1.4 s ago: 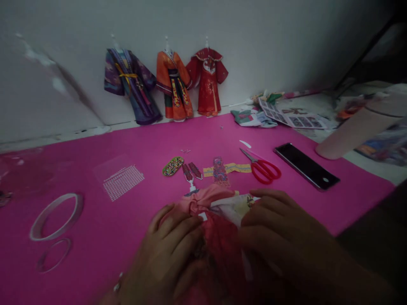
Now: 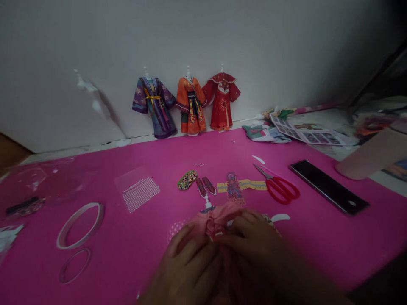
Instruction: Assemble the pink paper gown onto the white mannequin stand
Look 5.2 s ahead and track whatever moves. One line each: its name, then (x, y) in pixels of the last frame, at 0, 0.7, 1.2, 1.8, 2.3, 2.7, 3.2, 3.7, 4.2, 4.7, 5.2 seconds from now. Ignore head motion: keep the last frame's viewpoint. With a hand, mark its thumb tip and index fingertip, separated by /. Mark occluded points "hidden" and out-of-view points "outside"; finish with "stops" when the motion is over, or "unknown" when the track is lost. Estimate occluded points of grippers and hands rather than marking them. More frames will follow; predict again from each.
left hand: (226, 273)/(227, 259) (226, 273)/(226, 259) (229, 278)/(228, 262) (233, 281)/(230, 260) (234, 281)/(230, 264) (228, 275)/(225, 267) (227, 273)/(225, 265) (232, 283)/(228, 266) (228, 278)/(223, 268) (222, 264)/(217, 269) (207, 243)/(205, 258)
right hand: (226, 242)/(217, 243) (225, 240)/(217, 244) (228, 230)/(219, 237) (227, 233)/(227, 235) (225, 227)/(229, 232) (222, 232)/(231, 235) (220, 229)/(230, 231) (223, 225)/(231, 228) (225, 236)/(226, 237) stops

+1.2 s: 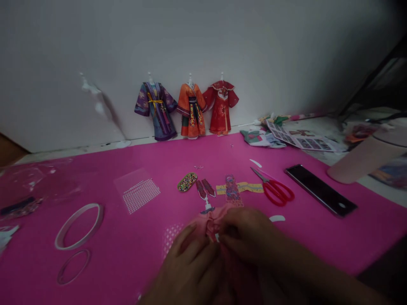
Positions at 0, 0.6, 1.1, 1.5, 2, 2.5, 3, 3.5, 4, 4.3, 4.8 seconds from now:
left hand: (229, 276)/(227, 260) (233, 279)/(230, 259) (233, 278)/(229, 263) (228, 272)/(225, 266) (227, 271)/(224, 264) (232, 280)/(227, 265) (228, 275)/(223, 267) (222, 262)/(217, 268) (207, 242)/(205, 258) (204, 244)/(205, 261) (215, 243)/(207, 257)
right hand: (228, 231)/(219, 237) (226, 233)/(226, 236) (224, 228)/(228, 232) (222, 232)/(230, 235) (220, 229)/(229, 231) (222, 226)/(230, 228) (225, 236)/(225, 237) (226, 236)/(227, 238) (225, 236)/(227, 237) (224, 235)/(227, 237) (224, 236)/(233, 241)

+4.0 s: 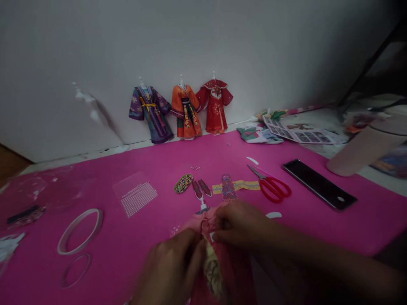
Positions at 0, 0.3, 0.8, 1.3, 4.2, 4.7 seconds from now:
pink doll gown on white mannequin: (223, 256) (222, 258) (220, 262) (223, 264) (228, 268) (228, 269)
left hand: (202, 242)/(201, 257) (200, 244)/(201, 261) (210, 243)/(203, 257) (213, 246)/(206, 255) (219, 238)/(214, 236) (220, 239)/(215, 238)

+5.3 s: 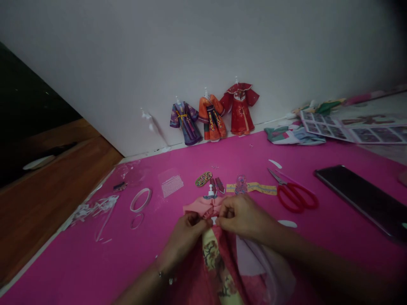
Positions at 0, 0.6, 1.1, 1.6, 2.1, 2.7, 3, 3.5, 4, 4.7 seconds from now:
left hand: (214, 221)/(202, 227) (219, 227)/(212, 227) (213, 230)/(205, 230) (211, 226)/(207, 230) (213, 227)/(210, 230) stops
right hand: (224, 220)/(222, 224) (222, 223)/(219, 226) (219, 222)/(220, 227) (221, 223)/(217, 226) (222, 225)/(220, 233) stops

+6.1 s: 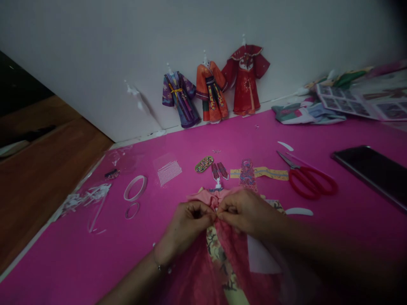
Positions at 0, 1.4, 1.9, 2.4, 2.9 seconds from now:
right hand: (227, 215)/(226, 226) (229, 218)/(226, 222) (236, 209)/(235, 213) (232, 203)/(230, 206) (225, 211)/(225, 217)

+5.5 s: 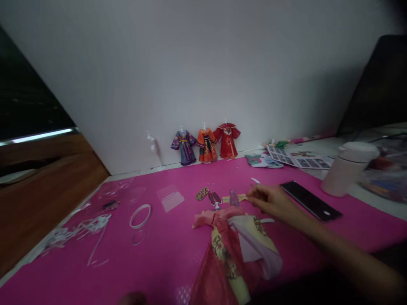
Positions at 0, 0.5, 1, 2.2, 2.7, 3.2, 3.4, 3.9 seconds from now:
pink doll gown on white mannequin: (228, 250) (233, 241) (232, 236) (229, 235) (229, 233) (231, 230) stops
right hand: (247, 198)/(248, 200) (266, 230)/(266, 228) (262, 227)/(265, 233) (257, 220)/(255, 225) (263, 220)/(263, 224) (264, 217)/(266, 224) stops

